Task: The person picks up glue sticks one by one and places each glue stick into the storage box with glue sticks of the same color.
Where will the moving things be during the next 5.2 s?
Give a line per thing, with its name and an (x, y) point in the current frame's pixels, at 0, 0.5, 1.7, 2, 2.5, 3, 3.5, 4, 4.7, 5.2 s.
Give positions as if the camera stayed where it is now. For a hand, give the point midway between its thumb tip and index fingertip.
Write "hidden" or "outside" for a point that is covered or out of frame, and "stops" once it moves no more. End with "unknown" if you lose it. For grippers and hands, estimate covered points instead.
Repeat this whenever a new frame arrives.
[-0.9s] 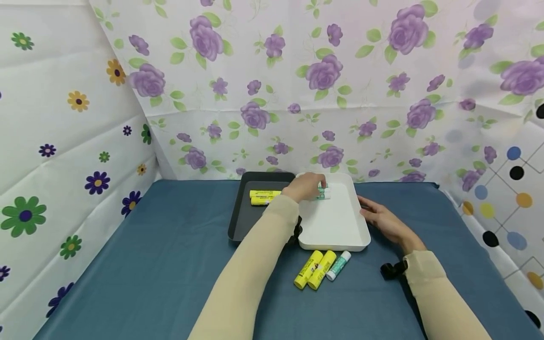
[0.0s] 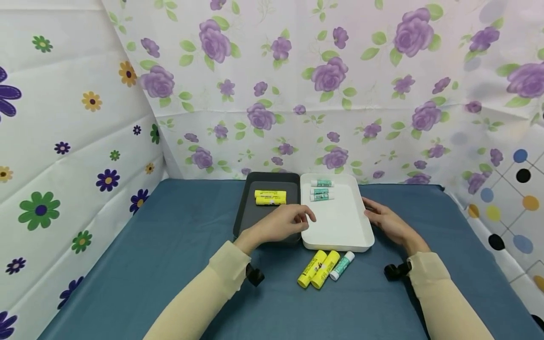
yellow glue stick: (312, 268) (312, 268) (313, 268) (313, 268) (312, 265) (301, 267) (295, 268) (294, 262) (281, 238) (275, 225)
left hand: (308, 222) (301, 243) (310, 264) (311, 265) (307, 264) (294, 262) (293, 265) (293, 261) (282, 236) (274, 223)

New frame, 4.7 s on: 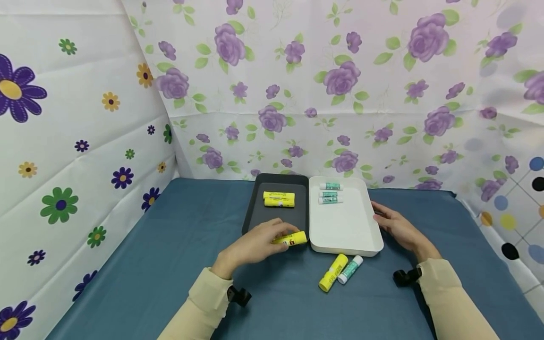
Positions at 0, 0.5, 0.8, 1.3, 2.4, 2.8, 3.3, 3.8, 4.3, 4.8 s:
yellow glue stick: (290, 240) (283, 226) (283, 213) (283, 206) (285, 205) (285, 209) (285, 211) (283, 209) stops
left hand: (291, 237) (283, 224) (282, 212) (281, 205) (281, 203) (280, 206) (281, 210) (280, 205) (281, 201) (284, 198)

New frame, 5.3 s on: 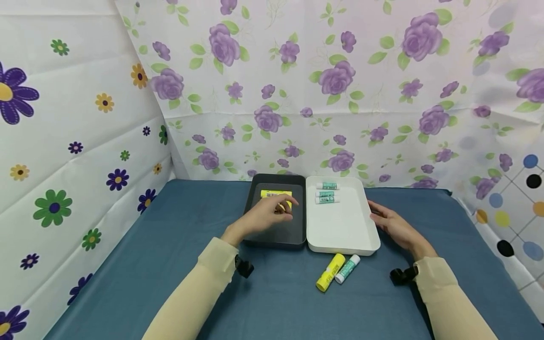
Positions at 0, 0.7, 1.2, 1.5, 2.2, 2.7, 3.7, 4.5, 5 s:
yellow glue stick: (331, 272) (331, 272) (331, 272) (331, 272) (331, 271) (332, 271) (320, 266) (314, 268) (307, 257)
left hand: (292, 210) (309, 245) (319, 259) (323, 265) (327, 275) (326, 279) (311, 271) (308, 267) (304, 254)

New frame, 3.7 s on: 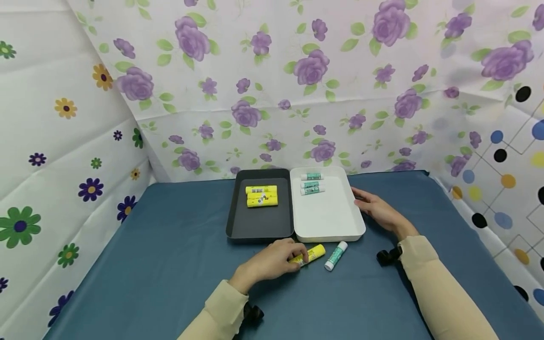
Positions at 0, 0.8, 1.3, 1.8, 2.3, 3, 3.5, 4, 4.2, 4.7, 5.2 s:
yellow glue stick: (309, 256) (305, 259) (297, 248) (276, 226) (263, 202) (267, 201) (268, 207) (270, 205) (270, 205) (270, 205) (268, 213)
left hand: (300, 262) (297, 258) (292, 246) (273, 224) (257, 204) (259, 199) (259, 207) (258, 207) (257, 206) (259, 202) (261, 208)

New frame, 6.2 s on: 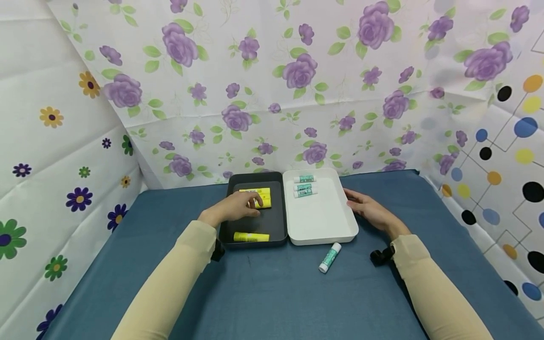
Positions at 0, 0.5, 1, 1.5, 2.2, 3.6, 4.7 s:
left hand: (259, 209) (261, 206) (270, 209) (290, 220) (316, 239) (330, 259) (319, 253)

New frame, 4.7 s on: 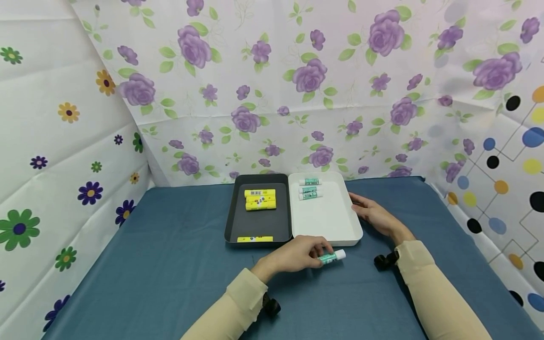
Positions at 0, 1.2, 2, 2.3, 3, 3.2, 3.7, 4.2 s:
white and green glue stick: (330, 258) (318, 206) (316, 200) (315, 200) stops
left hand: (323, 255) (312, 204) (309, 198) (307, 197) stops

